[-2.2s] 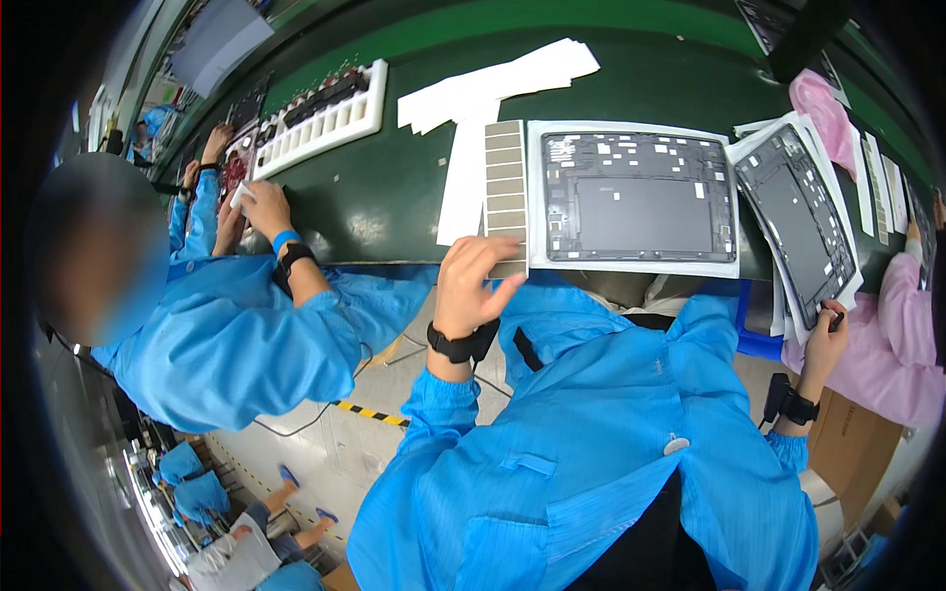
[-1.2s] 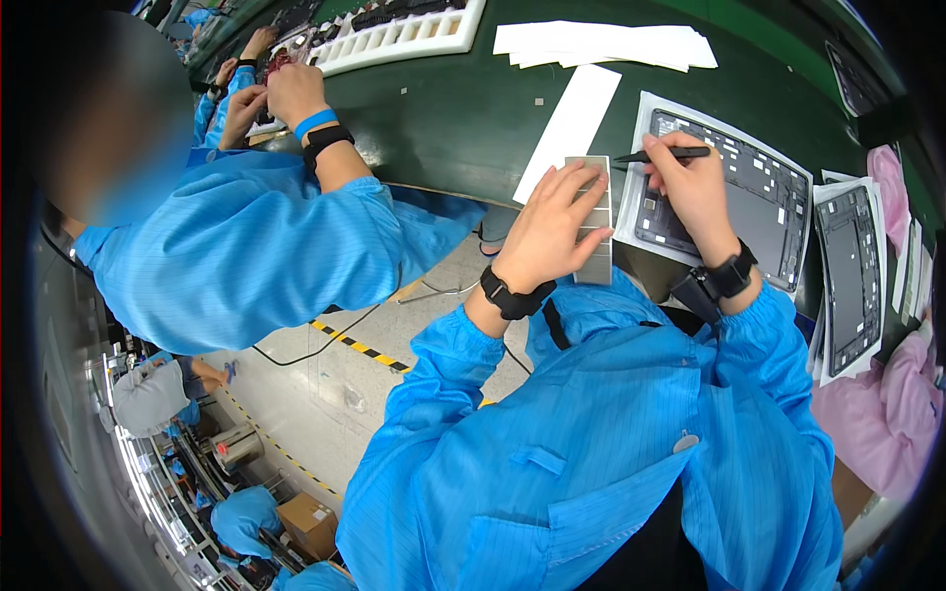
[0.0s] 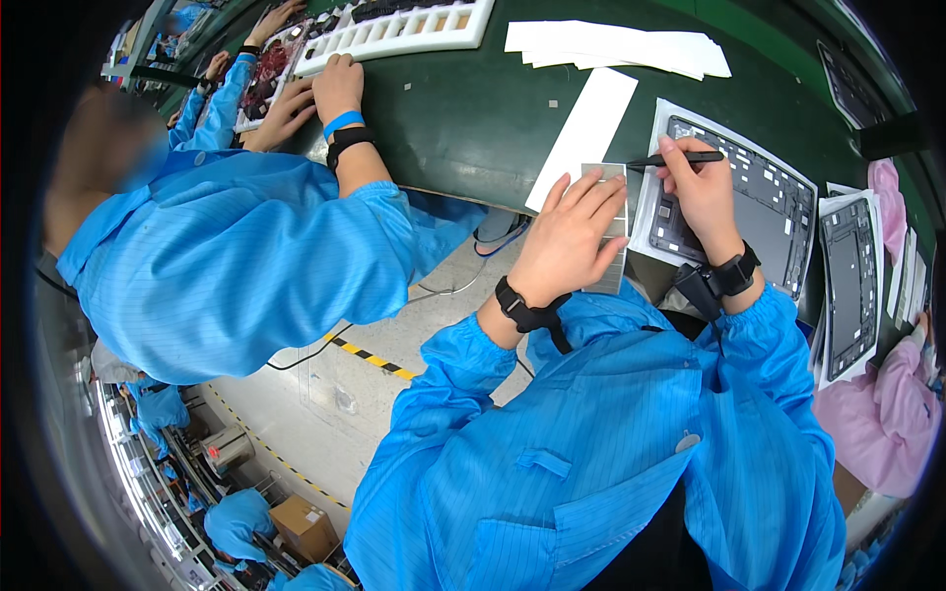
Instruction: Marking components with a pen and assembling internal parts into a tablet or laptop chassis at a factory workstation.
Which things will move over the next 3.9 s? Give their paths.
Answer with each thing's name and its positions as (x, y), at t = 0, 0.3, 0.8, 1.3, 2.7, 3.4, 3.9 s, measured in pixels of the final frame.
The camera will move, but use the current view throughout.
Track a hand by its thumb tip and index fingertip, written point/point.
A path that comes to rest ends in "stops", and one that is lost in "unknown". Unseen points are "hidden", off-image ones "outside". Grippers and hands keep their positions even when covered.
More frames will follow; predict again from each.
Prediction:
black tweezers: (677, 158) (672, 160) (674, 162) (676, 161) (829, 238) (811, 238) (810, 228)
sheet of gray adhesive pads: (603, 228) (606, 230) (603, 230) (605, 230) (686, 160) stops
tablet chassis on white liner: (735, 202) (735, 202) (735, 202) (735, 202) (702, 211) (708, 212) (713, 211)
left hand: (620, 240)/(624, 192) (621, 240)/(633, 191) (621, 237)/(634, 191) (623, 237)/(637, 192) (723, 302)/(754, 260) (759, 280)/(760, 252) (761, 267)/(763, 242)
right hand: (660, 142)/(656, 158) (651, 147)/(650, 162) (652, 149)/(650, 162) (661, 146)/(653, 146) (819, 224)/(810, 223) (803, 222)/(794, 223) (801, 214)/(794, 217)

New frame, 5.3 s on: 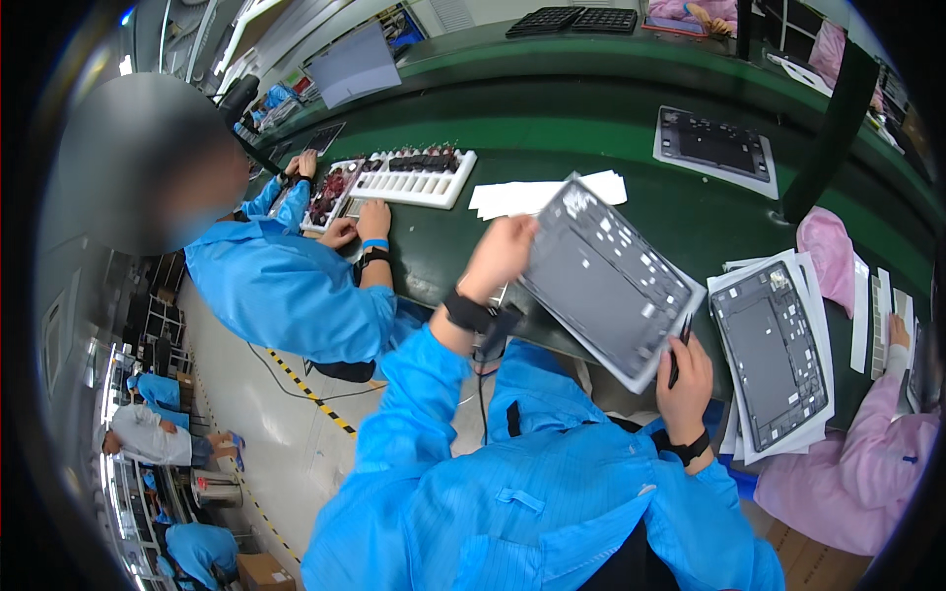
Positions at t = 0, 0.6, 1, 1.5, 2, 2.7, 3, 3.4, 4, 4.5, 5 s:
black tweezers: (678, 355) (672, 369) (675, 380) (676, 372) (700, 407) (680, 358) (663, 351) (631, 351) (630, 355) (668, 333) (527, 252)
sheet of gray adhesive pads: (503, 266) (503, 266) (503, 266) (503, 266) (503, 266) (485, 272) (503, 289) (510, 291) (505, 285) (518, 287) (520, 287)
tablet chassis on white liner: (609, 281) (522, 121) (526, 124) (526, 124) (526, 124) (526, 124) hidden hidden hidden hidden hidden
tablet chassis on white liner: (714, 146) (714, 146) (701, 130) (688, 122) (591, 278) (608, 299) stops
left hand: (529, 220)/(528, 227) (482, 111)/(476, 112) (647, 126)/(632, 128) (622, 93)/(614, 103) (510, 275)/(516, 277) (510, 297)/(508, 275) (509, 307)/(521, 282) (535, 315)/(524, 279) (523, 300)/(523, 271) (491, 298)/(491, 278) (528, 316)/(528, 291)
right hand: (670, 357)/(675, 340) (667, 378)/(667, 361) (667, 382)/(667, 364) (671, 379)/(670, 360) (689, 406)/(690, 388) (673, 352)/(672, 335) (640, 376)/(647, 338) (620, 371)/(619, 343) (619, 368)/(618, 346) (669, 330)/(659, 312) (514, 246)/(519, 257)

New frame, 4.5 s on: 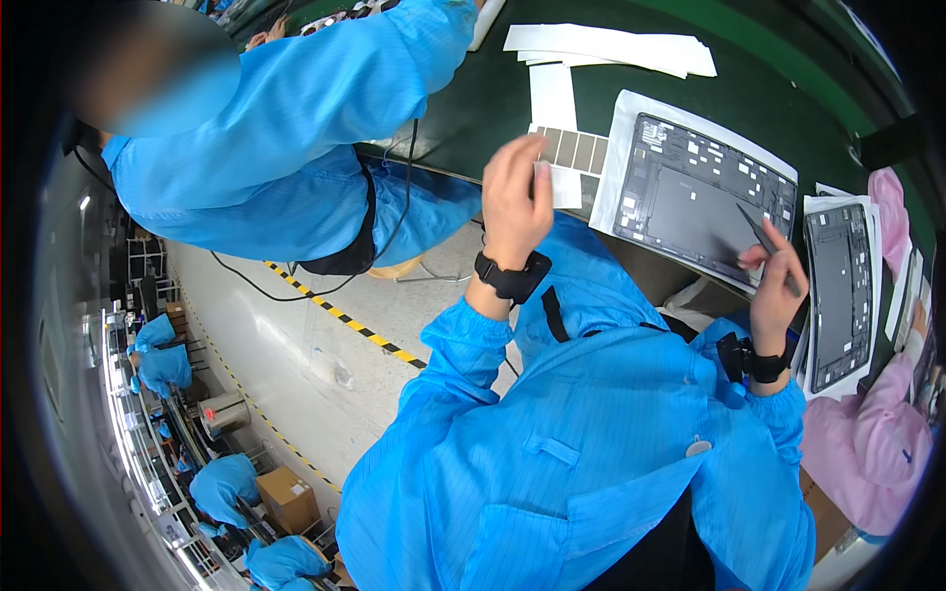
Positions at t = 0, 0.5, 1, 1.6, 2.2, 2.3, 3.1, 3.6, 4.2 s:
black tweezers: (769, 247) (594, 110) (589, 116) (588, 116) (711, 192) (690, 199) (680, 205) (599, 127) (593, 120)
left hand: (550, 166)/(550, 140) (591, 192)/(592, 159) (592, 193)/(592, 161) (593, 192)/(592, 161) (591, 201)/(593, 171) (608, 218)/(613, 191) (633, 236)/(632, 201) (582, 190)/(577, 154) (586, 194)/(576, 156)
right hand: (773, 245)/(759, 219) (578, 101)/(580, 115) (571, 107)/(575, 122) (570, 109)/(572, 120) (698, 172)/(686, 170) (676, 187)/(667, 184) (661, 194)/(656, 196) (585, 115)/(584, 131) (575, 114)/(572, 130)

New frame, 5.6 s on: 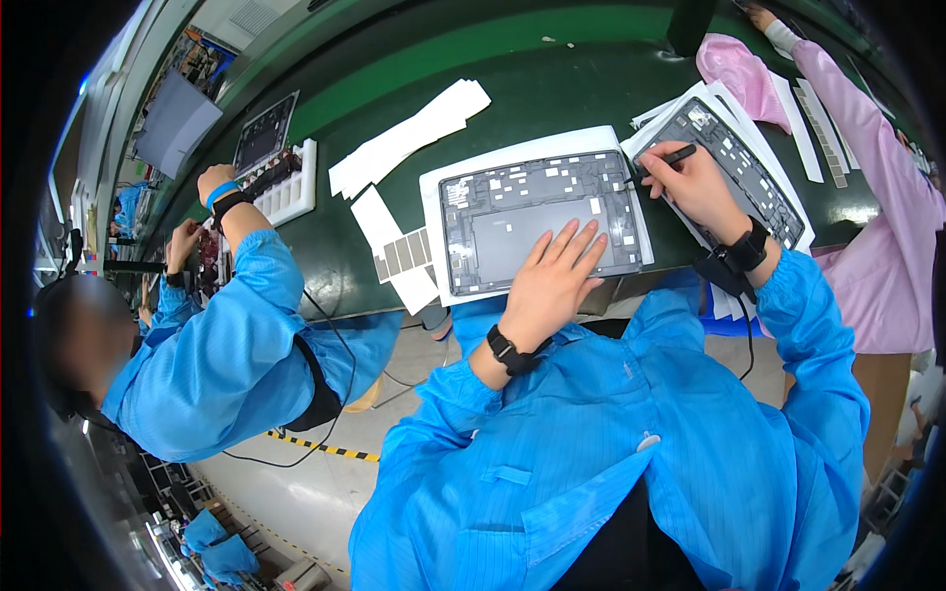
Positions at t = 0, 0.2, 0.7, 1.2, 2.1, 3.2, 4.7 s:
black tweezers: (664, 163) (653, 165) (645, 167) (643, 108) (404, 224) (676, 225) (644, 244)
tablet chassis on white liner: (538, 223) (535, 225) (536, 223) (523, 227) (496, 211) (531, 222) (542, 215)
left hand: (598, 283)/(602, 237) (607, 278)/(603, 238) (627, 234)/(609, 207) (613, 240)/(589, 201) (456, 275)/(424, 252) (612, 278)/(612, 248) (492, 290)/(457, 254)
right hand: (645, 161)/(641, 165) (636, 164)/(633, 168) (631, 166)/(632, 166) (626, 90)/(621, 110) (390, 223)/(402, 233) (663, 216)/(656, 217) (632, 269)/(630, 236)

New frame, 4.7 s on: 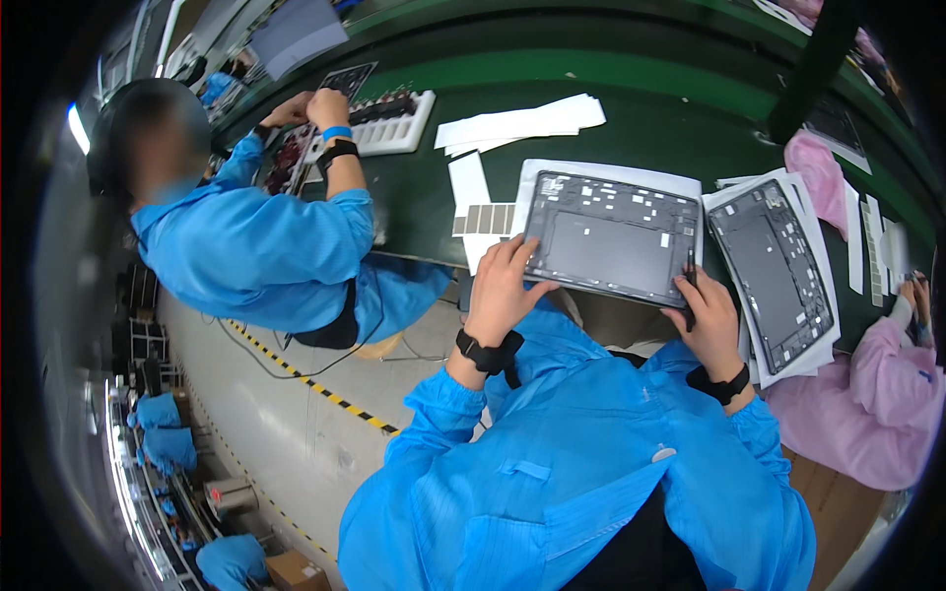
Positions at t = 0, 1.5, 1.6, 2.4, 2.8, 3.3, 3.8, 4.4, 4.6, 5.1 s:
black tweezers: (690, 293) (690, 362) (703, 370) (816, 414) (790, 466) (796, 415) (698, 319) (643, 284) (664, 286) (696, 294)
tablet chassis on white liner: (612, 236) (561, 95) (551, 47) (515, 50) stops
tablet chassis on white liner: (835, 126) (835, 126) (835, 126) (835, 126) (838, 112) (794, 59) (563, 146) (621, 236) (632, 236) (615, 230)
left hand: (545, 285)/(528, 241) (490, 38)/(497, 42) (482, 11)/(490, 17) (716, 66)/(711, 72) (747, 77)/(740, 82) (705, 15)/(701, 16) (448, 124)/(445, 119) (523, 199)/(519, 176) (547, 217)/(543, 187) (562, 274)/(554, 240)
right hand: (672, 312)/(681, 281) (674, 365)/(679, 348) (689, 376)/(689, 364) (823, 426)/(800, 424) (789, 469)/(775, 463) (794, 422)/(780, 415) (673, 308)/(666, 296) (628, 298)/(633, 282) (648, 297)/(654, 283) (691, 290)/(684, 272)

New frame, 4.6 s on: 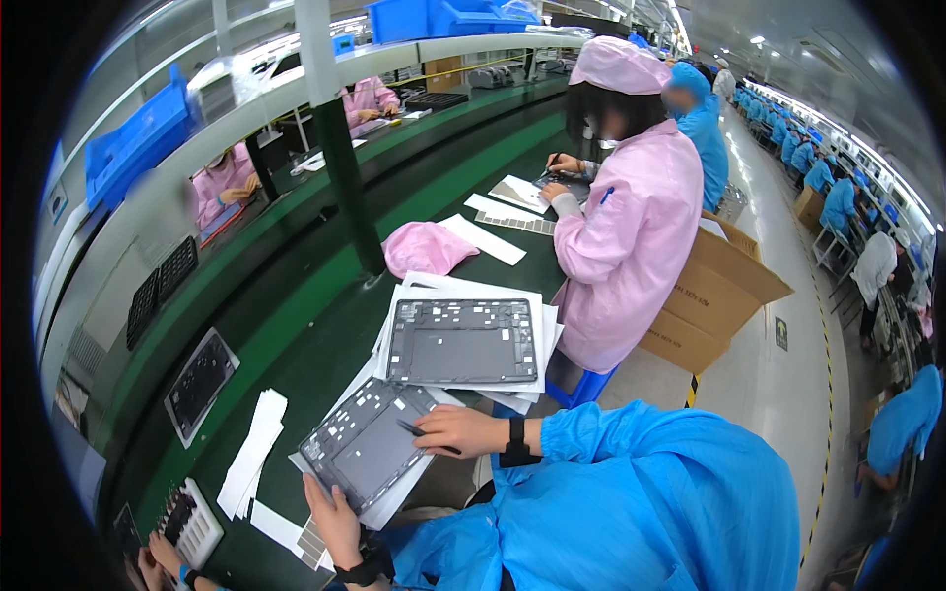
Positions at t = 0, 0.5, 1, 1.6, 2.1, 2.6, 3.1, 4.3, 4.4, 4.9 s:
black tweezers: (427, 437) (444, 416) (303, 512) (308, 525) (307, 524) (311, 477) (367, 465) (400, 462) (398, 466) (341, 444)
tablet chassis on white liner: (370, 446) (368, 446) (367, 452) (367, 452) (367, 452) (367, 452) (367, 452) (373, 451) (370, 450) (349, 478)
left hand: (332, 489)/(308, 475) (379, 508)/(350, 498) (371, 516)/(342, 512) (369, 519)/(349, 515) (368, 519)/(347, 515) (361, 522)/(334, 515) (357, 513)/(349, 512) (354, 527)/(327, 515) (349, 527)/(323, 514) (332, 538)/(312, 531)
right hand: (430, 454)/(421, 444) (440, 418)/(424, 416) (293, 518)/(305, 521) (299, 533)/(310, 531) (299, 531)/(309, 531) (298, 476)/(296, 477) (354, 467)/(356, 469) (413, 478)/(393, 467) (413, 481)/(392, 472) (335, 463)/(331, 464)

